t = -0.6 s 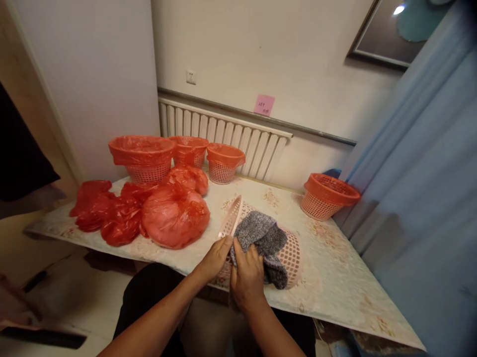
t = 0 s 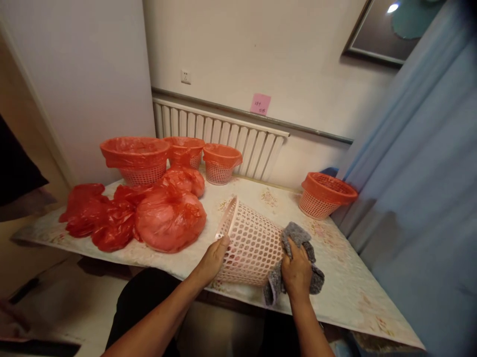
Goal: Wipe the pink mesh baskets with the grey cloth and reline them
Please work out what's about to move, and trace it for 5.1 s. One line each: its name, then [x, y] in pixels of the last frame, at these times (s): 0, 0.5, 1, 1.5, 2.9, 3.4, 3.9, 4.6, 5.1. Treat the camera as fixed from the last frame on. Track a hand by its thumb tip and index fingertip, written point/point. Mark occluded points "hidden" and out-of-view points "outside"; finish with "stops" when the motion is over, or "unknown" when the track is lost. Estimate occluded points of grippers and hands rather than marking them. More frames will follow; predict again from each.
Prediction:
pink mesh basket: [250, 245] [250, 245] [254, 244] [245, 236] [255, 234] [255, 235] [250, 232] [255, 235] [255, 233]
grey cloth: [297, 258] [268, 240] [257, 239] [274, 239] [257, 237] [295, 256] [266, 223] [251, 238] [253, 235]
right hand: [289, 254]/[288, 238] [251, 237]/[245, 217] [239, 266]/[232, 240] [263, 254]/[257, 237] [234, 266]/[231, 243] [294, 252]/[295, 240] [257, 224]/[251, 211] [229, 269]/[226, 248] [229, 265]/[228, 243]

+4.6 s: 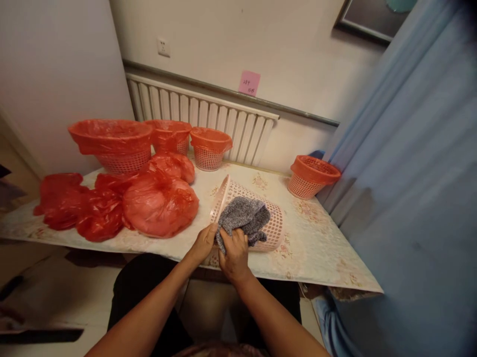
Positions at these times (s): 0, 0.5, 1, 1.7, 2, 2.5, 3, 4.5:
pink mesh basket: [247, 215] [247, 213] [241, 213] [247, 213] [248, 208] [245, 208] [244, 214] [251, 229]
grey cloth: [244, 218] [245, 215] [270, 216] [245, 198] [243, 224] [250, 232] [275, 232] [262, 208]
left hand: [216, 223]/[222, 232] [216, 221]/[223, 228] [218, 220]/[224, 230] [219, 215]/[227, 225] [224, 208]/[231, 218] [243, 218]/[248, 226] [261, 238]/[267, 230] [233, 224]/[239, 223]
right hand: [223, 247]/[220, 228] [223, 243]/[221, 224] [261, 225]/[259, 212] [232, 217]/[226, 201] [224, 253]/[218, 241] [241, 243]/[241, 228] [285, 223]/[283, 212] [252, 223]/[245, 217]

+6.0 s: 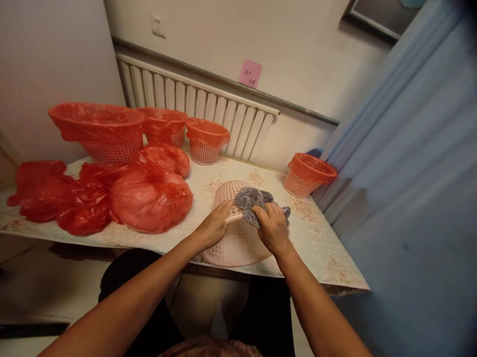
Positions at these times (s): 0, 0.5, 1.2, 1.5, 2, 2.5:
pink mesh basket: [236, 227] [237, 223] [232, 224] [234, 223] [235, 205] [249, 200]
grey cloth: [256, 204] [263, 254] [259, 206] [256, 259] [281, 254] [290, 253]
left hand: [222, 221]/[238, 201] [210, 226]/[219, 207] [212, 225]/[229, 208] [205, 227]/[216, 210] [202, 208]/[202, 195] [218, 197]/[219, 194]
right hand: [261, 218]/[253, 210] [275, 240]/[281, 236] [266, 224]/[261, 212] [268, 243]/[274, 239] [291, 239]/[292, 237] [300, 219]/[304, 208]

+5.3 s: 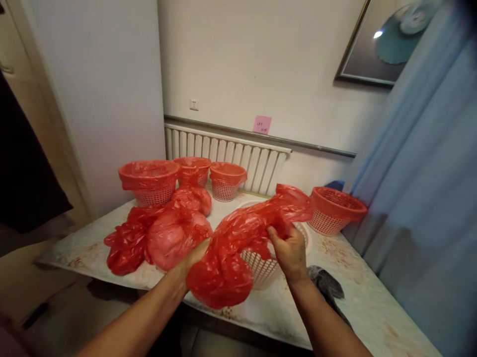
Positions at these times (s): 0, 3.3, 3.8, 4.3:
red plastic bag: [240, 243] [307, 231] [328, 228] [301, 233]
left hand: [224, 234]/[225, 239] [219, 223]/[219, 215] [261, 211]/[264, 205] [284, 238]/[282, 235]

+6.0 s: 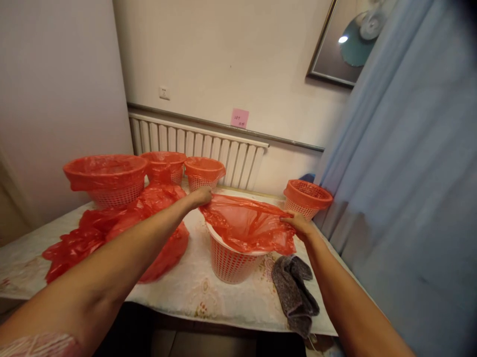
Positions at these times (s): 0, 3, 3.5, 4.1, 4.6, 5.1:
pink mesh basket: [238, 250] [243, 239] [238, 244] stops
left hand: [221, 192]/[219, 189] [220, 207]/[220, 208] [212, 207]/[214, 211] [212, 209]/[213, 203] [209, 209]/[211, 210] [205, 208]/[208, 210]

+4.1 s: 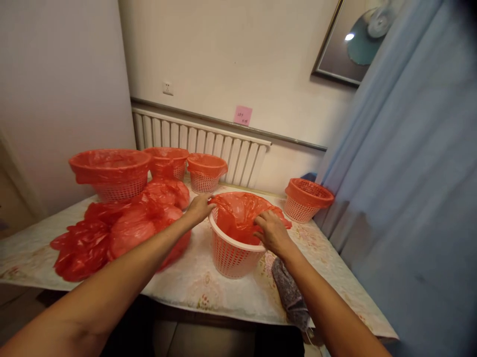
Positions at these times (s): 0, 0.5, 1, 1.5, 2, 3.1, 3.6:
left hand: [214, 205]/[216, 199] [211, 205]/[213, 206] [208, 204]/[211, 206] [205, 207]/[208, 208] [202, 214]/[206, 213] [201, 216]/[205, 211] [214, 213]/[216, 205]
right hand: [255, 232]/[255, 227] [259, 226]/[258, 231] [257, 227]/[257, 228] [258, 242]/[257, 247] [254, 252]/[253, 261] [257, 264]/[253, 263] [284, 238]/[282, 237]

